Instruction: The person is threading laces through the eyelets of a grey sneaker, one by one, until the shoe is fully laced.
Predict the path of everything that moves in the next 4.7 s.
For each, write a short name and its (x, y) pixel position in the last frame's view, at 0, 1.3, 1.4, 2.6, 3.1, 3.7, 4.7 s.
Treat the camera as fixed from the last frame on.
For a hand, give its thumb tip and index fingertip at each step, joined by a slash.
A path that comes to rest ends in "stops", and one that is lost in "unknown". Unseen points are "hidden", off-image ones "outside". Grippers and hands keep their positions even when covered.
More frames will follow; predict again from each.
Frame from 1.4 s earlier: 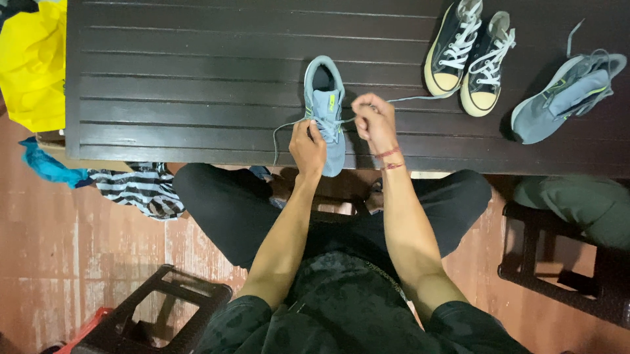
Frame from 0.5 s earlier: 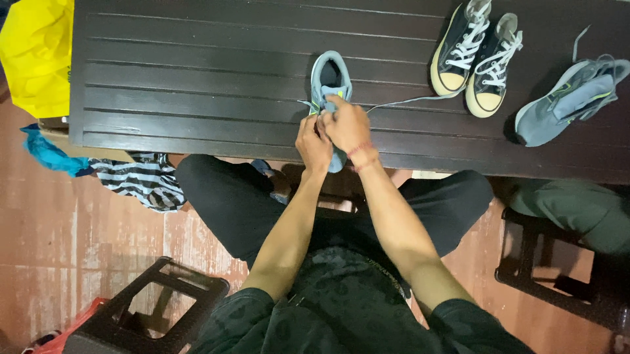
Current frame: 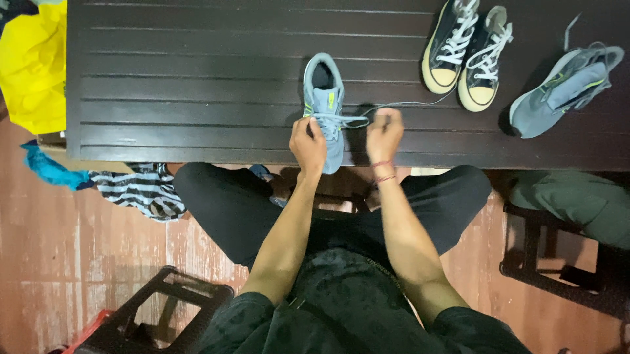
left hand: (311, 117)/(313, 117) (323, 119)/(324, 112) (324, 124)/(323, 115) (315, 119)/(312, 123) (314, 127)/(313, 138) (299, 164)/(299, 163) (260, 103)/(240, 100)
right hand: (380, 110)/(374, 111) (334, 126)/(336, 117) (339, 124)/(338, 122) (375, 90)/(369, 95) (316, 120)/(314, 127) (318, 124)/(309, 129) (325, 124)/(322, 116)

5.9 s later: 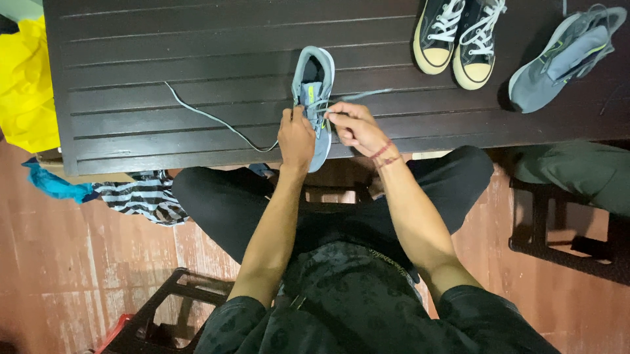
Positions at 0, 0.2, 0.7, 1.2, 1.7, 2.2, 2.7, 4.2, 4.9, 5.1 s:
grey sneaker: (313, 104) (312, 104) (308, 94) stops
left hand: (300, 120)/(302, 110) (301, 117)/(302, 109) (296, 105)/(298, 97) (302, 106)/(302, 102) (312, 113)/(311, 115) (311, 108)/(310, 109) (320, 108)/(317, 104) (319, 107)/(315, 103) (312, 110)/(306, 94) (315, 104)/(308, 94)
right hand: (331, 117)/(324, 114) (373, 118)/(363, 111) (397, 103)/(402, 97) (340, 93)/(337, 92) (317, 96)/(327, 95) (327, 97)/(323, 94) (328, 96)/(325, 100) (328, 95)/(326, 100) (326, 100)/(325, 99) (321, 108)/(326, 100)

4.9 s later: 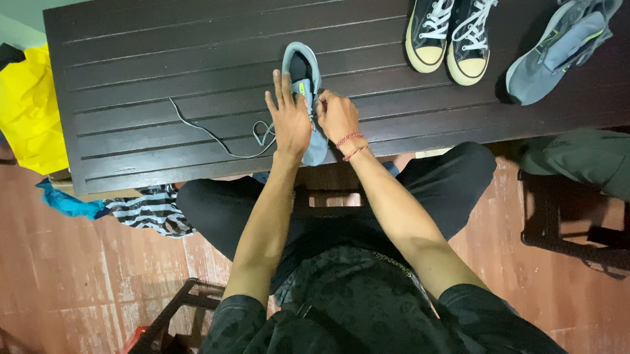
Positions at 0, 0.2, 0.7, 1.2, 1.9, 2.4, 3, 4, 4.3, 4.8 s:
left hand: (307, 113)/(300, 98) (309, 108)/(302, 98) (318, 114)/(313, 109) (311, 111)/(312, 115) (318, 113)/(316, 111) (318, 111)/(316, 114) (313, 115)/(312, 117) (294, 123)/(289, 115) (307, 124)/(305, 129) (309, 151)/(311, 150)
right hand: (319, 103)/(319, 102) (315, 112)/(320, 103) (321, 109)/(322, 109) (328, 112)/(320, 108) (322, 109)/(327, 102) (329, 104)/(326, 105) (323, 119)/(323, 119) (312, 111)/(309, 102) (313, 117)/(305, 102) (333, 60)/(332, 59)

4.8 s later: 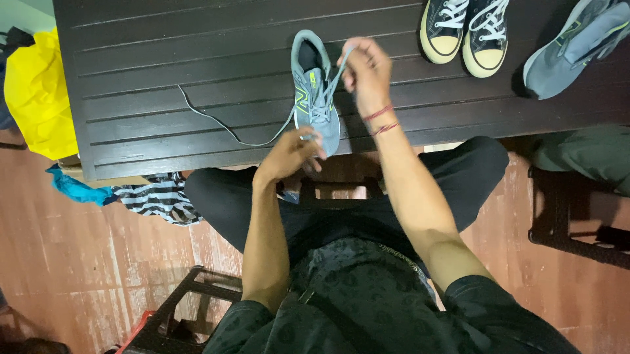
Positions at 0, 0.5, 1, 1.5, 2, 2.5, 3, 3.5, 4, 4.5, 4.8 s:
grey shoelace: (322, 104) (319, 105) (316, 110) (309, 106) (323, 109) (308, 109) (321, 112) (315, 112) (315, 107) (314, 112) (317, 113)
left hand: (320, 142)/(321, 141) (310, 116)/(303, 112) (305, 114)/(305, 111) (305, 114)/(305, 111) (306, 115)/(305, 112) (303, 115)/(304, 112) (305, 114)/(305, 113) (304, 115)/(304, 114) (304, 107)/(304, 107) stops
right hand: (346, 49)/(346, 47) (338, 83)/(333, 72) (326, 106)/(322, 106) (310, 107)/(308, 103) (389, 106)/(389, 106) (313, 106)/(310, 113) (389, 100)/(389, 95) (324, 107)/(319, 108) (312, 106)/(308, 107) (318, 110)/(313, 112) (324, 102)/(320, 101)

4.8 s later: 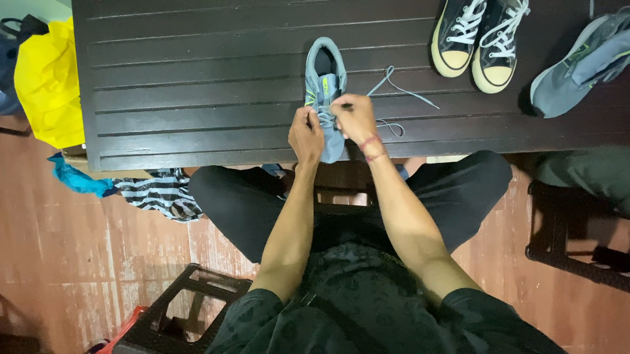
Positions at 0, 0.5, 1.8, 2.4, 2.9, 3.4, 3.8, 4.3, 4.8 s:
grey shoelace: (327, 116) (341, 114) (324, 121) (334, 122) (324, 121) (324, 118) (321, 114) (336, 119) (325, 119)
left hand: (312, 111)/(313, 109) (338, 117)/(333, 110) (245, 110)/(227, 109) (331, 117)/(329, 115) (315, 117)/(315, 121) (328, 120)/(329, 123) (282, 105)/(288, 112) (332, 117)/(331, 115) (305, 107)/(303, 95)
right hand: (335, 105)/(331, 104) (370, 109)/(367, 101) (348, 119)/(351, 111) (339, 126)/(343, 115) (334, 121)/(339, 109) (330, 119)/(323, 113) (342, 109)/(339, 113) (343, 114)/(341, 118) (341, 114)/(341, 118)

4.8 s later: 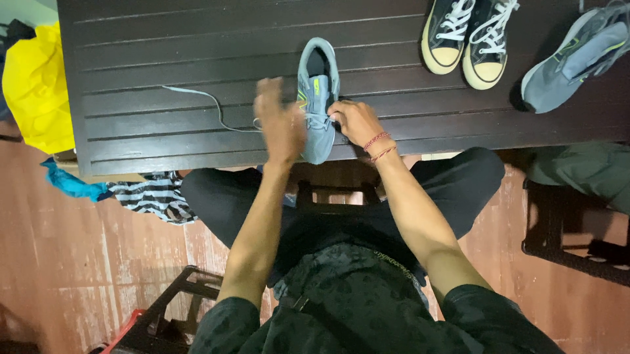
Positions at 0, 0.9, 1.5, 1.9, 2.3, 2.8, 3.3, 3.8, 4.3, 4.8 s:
grey shoelace: (315, 121) (329, 121) (320, 124) (309, 121) (304, 116) (305, 117) (316, 125) (311, 121) (308, 119) (322, 120)
left hand: (294, 109)/(292, 98) (329, 120)/(332, 114) (283, 98)/(277, 85) (307, 130)/(303, 128) (311, 130)/(306, 126) (313, 126)/(309, 121) (307, 126)/(306, 123) stops
right hand: (331, 116)/(332, 120) (334, 116)/(334, 120) (336, 120)/(336, 125) (319, 123)/(312, 119) (314, 99)/(313, 100) (317, 97)/(316, 99) (337, 127)/(332, 129) (323, 128)/(321, 128) (316, 120)/(312, 118) (392, 116)/(388, 111)

